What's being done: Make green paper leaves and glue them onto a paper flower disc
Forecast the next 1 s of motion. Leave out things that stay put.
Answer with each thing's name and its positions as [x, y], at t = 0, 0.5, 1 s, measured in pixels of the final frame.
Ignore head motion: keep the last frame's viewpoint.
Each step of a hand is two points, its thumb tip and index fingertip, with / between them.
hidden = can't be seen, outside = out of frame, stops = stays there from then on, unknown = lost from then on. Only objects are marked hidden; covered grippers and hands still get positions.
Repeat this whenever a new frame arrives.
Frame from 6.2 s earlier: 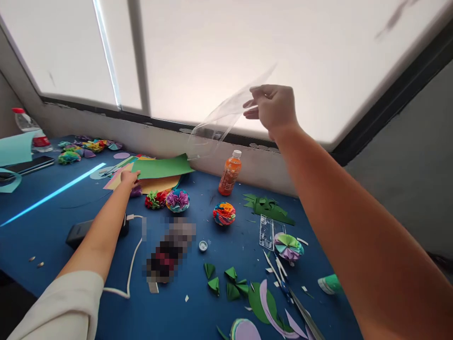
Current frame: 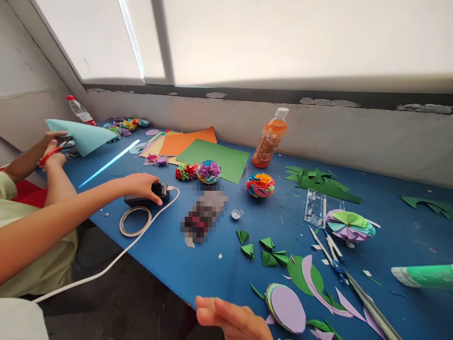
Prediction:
left hand: [162, 200]/[158, 189] [156, 196]/[161, 188] [155, 212]/[158, 193]

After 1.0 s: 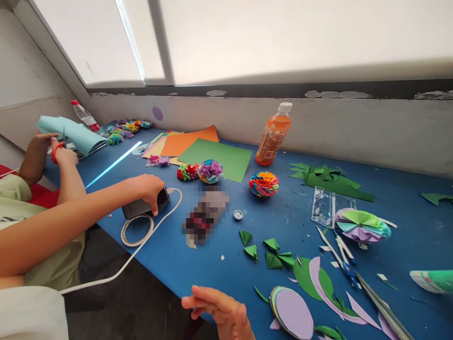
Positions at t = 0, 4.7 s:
black power bank: [145, 204] [155, 200]
left hand: [156, 213]/[159, 194] [186, 164]/[187, 159]
right hand: [240, 297]/[196, 286] [269, 136]/[312, 109]

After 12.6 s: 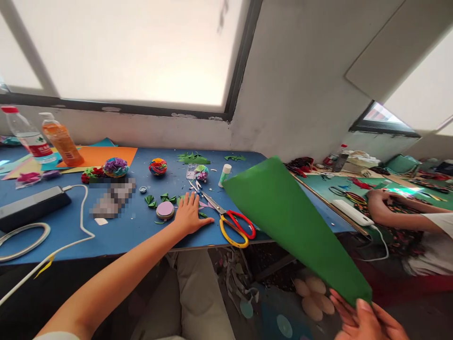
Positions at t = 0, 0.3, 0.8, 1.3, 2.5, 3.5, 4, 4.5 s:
large green paper sheet: [294, 219] [235, 192] [224, 193] [227, 185] [237, 182] hidden hidden [221, 191]
small white cap: [143, 190] [143, 190] [143, 190] [143, 190] [143, 190] [143, 190] [143, 190] [150, 184]
lilac and green paper scraps: [201, 210] [204, 213] [226, 237] hidden hidden [246, 280] hidden hidden
left hand: [214, 219]/[198, 196] [210, 218]/[203, 203] [229, 238]/[226, 224] [270, 275]/[266, 249] [262, 281]/[260, 256] [236, 300]/[247, 274] [173, 158]/[182, 159] [149, 183]/[147, 180]
right hand: [333, 289]/[341, 291] [252, 242]/[249, 238] [240, 214]/[240, 214] [253, 206]/[255, 206] [262, 203]/[264, 204] unknown

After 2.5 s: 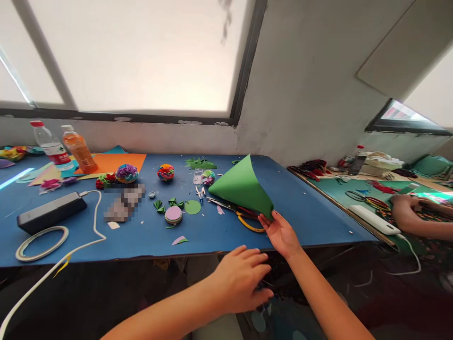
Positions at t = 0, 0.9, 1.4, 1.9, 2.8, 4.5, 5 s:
large green paper sheet: [244, 189] hidden hidden [228, 198] stops
small white cap: [152, 195] [152, 195] [152, 195] [159, 190] [171, 181] [160, 175] [161, 176]
left hand: [273, 294]/[270, 267] [246, 313]/[257, 286] [180, 166]/[189, 166] [157, 190]/[155, 186] [171, 186]/[172, 181] [162, 178]/[159, 174] [164, 179]/[161, 174]

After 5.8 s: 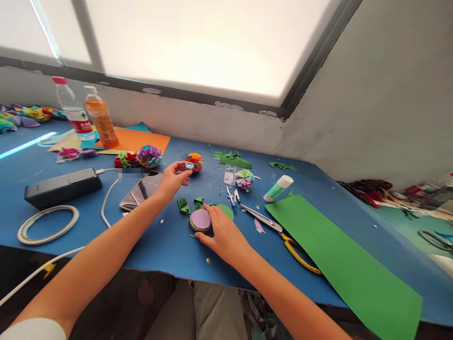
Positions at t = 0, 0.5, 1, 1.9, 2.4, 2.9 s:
large green paper sheet: [343, 263] [343, 263] [343, 263] [438, 234] [298, 117] [212, 178]
small white cap: [189, 165] [181, 157] [168, 147] [170, 151] [173, 155] [188, 166]
stack of paper discs with lilac top: [200, 220] [259, 191] [211, 232] [209, 236] stops
left hand: [193, 170]/[190, 163] [186, 162]/[181, 156] [173, 150]/[168, 147] [176, 155]/[172, 151] [179, 160]/[173, 154] [192, 171]/[189, 165]
right hand: [199, 232]/[201, 205] [255, 201]/[273, 177] [215, 248]/[213, 221] outside [297, 143]/[279, 139] [222, 205]/[218, 200]

